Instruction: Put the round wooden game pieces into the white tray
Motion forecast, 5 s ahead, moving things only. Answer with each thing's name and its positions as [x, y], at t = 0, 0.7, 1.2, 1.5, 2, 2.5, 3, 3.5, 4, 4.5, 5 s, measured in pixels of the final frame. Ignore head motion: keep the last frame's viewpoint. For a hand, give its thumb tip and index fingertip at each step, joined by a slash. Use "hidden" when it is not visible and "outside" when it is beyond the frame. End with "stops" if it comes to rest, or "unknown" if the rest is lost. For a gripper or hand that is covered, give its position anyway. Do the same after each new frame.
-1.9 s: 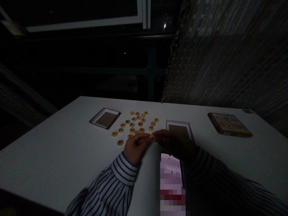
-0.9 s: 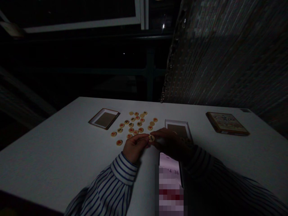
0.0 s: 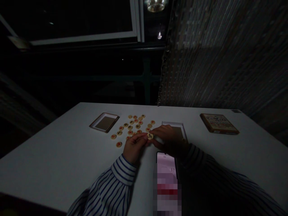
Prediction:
round wooden chess piece: [150, 136] [160, 132] [173, 123] [175, 125] [176, 126] [176, 131] [176, 133] stops
left hand: [148, 137]/[148, 134] [158, 132]/[157, 130] [164, 132]/[163, 129] [164, 138]/[164, 132] [165, 141]/[165, 134] [164, 142]/[165, 135] stops
right hand: [152, 141]/[149, 136] [161, 136]/[159, 129] [174, 128]/[172, 120] [176, 129]/[173, 122] [178, 128]/[174, 124] [177, 133]/[175, 130] [178, 135]/[176, 133] [179, 136]/[177, 134] [179, 137]/[177, 135] stops

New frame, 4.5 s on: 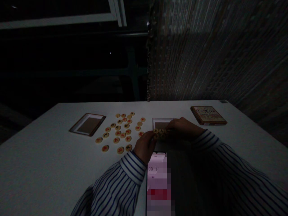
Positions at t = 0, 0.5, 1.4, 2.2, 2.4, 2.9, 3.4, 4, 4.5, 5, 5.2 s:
left hand: [155, 140]/[158, 133] [155, 140]/[157, 133] [155, 140]/[158, 133] [155, 140]/[158, 136] [154, 141]/[158, 137] [154, 140]/[157, 136] [158, 145]/[161, 143] [154, 143]/[156, 142] [127, 140]/[127, 137] [125, 145]/[123, 140] [128, 147]/[126, 142]
right hand: [170, 133]/[168, 132] [170, 133]/[169, 133] [165, 134]/[162, 131] [176, 126]/[173, 120] [175, 125]/[173, 120] [175, 125]/[174, 120] [173, 122]/[176, 123] [172, 124]/[174, 124] [164, 126]/[164, 127] [145, 130]/[145, 131] [139, 136]/[138, 134]

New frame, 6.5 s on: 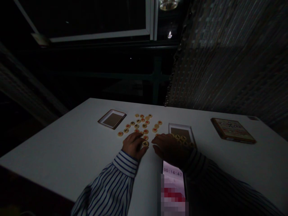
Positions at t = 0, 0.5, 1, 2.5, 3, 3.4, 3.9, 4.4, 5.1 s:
round wooden chess piece: [146, 144] [146, 142] [148, 142] [173, 138] [179, 134] stops
left hand: [146, 147]/[144, 141] [146, 146]/[146, 139] [148, 146]/[148, 138] [174, 142]/[173, 135] [180, 137]/[178, 131] [180, 141]/[179, 136] [179, 140]/[178, 137] [176, 139]/[176, 132] [176, 137]/[176, 133]
right hand: [155, 147]/[154, 145] [155, 145]/[154, 145] [159, 142]/[156, 139] [186, 131]/[183, 131] [189, 130]/[186, 130] [186, 131]/[183, 132] [182, 137]/[180, 137] [182, 134]/[181, 133] [182, 135]/[180, 134]

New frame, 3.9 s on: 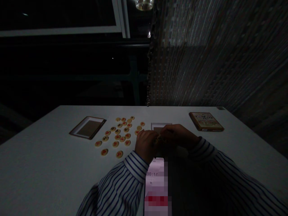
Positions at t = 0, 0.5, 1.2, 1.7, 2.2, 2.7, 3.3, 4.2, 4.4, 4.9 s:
round wooden chess piece: [159, 137] [159, 135] [158, 135] [158, 135] [159, 136] [157, 134] [158, 134] [168, 129] [170, 130] [171, 132]
left hand: [160, 140]/[159, 137] [157, 139]/[156, 132] [157, 137]/[156, 133] [157, 137]/[158, 133] [157, 137]/[157, 132] [156, 136]/[156, 132] [154, 135]/[155, 132] [158, 145]/[156, 135] stops
right hand: [162, 136]/[161, 136] [162, 133]/[161, 133] [162, 134]/[161, 133] [161, 135]/[160, 134] [161, 134]/[161, 133] [161, 137]/[158, 131] [160, 139]/[157, 133] [170, 132]/[167, 128] [171, 134]/[169, 129] [172, 135]/[170, 131]

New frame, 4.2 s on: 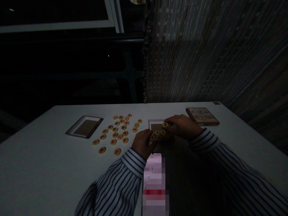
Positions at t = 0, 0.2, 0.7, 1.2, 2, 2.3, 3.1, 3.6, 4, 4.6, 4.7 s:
round wooden chess piece: [165, 125] [167, 126] [168, 128] [168, 130] stops
right hand: [167, 127]/[164, 124] [168, 129]/[166, 125] [170, 131]/[168, 127] [170, 132]/[168, 128] [171, 132]/[168, 129] stops

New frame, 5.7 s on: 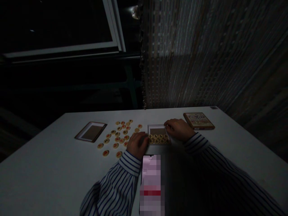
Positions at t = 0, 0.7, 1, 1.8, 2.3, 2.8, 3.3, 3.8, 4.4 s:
round wooden chess piece: [130, 121] [130, 121] [130, 121] [130, 121] [131, 121] [131, 121] [130, 119] [133, 117] [141, 121]
left hand: [147, 138]/[147, 134] [142, 134]/[143, 129] [135, 128]/[135, 125] [132, 123]/[130, 119] [132, 122]/[131, 120] [132, 121]/[131, 120] [132, 119]/[131, 117] [135, 118]/[134, 116] [142, 122]/[142, 120]
right hand: [167, 128]/[165, 126] [169, 125]/[166, 124] [161, 119]/[159, 118] [141, 120]/[139, 119] [137, 121]/[135, 118] [137, 121]/[136, 118] [139, 119]/[137, 116] [143, 117]/[141, 114] [150, 122]/[148, 118]

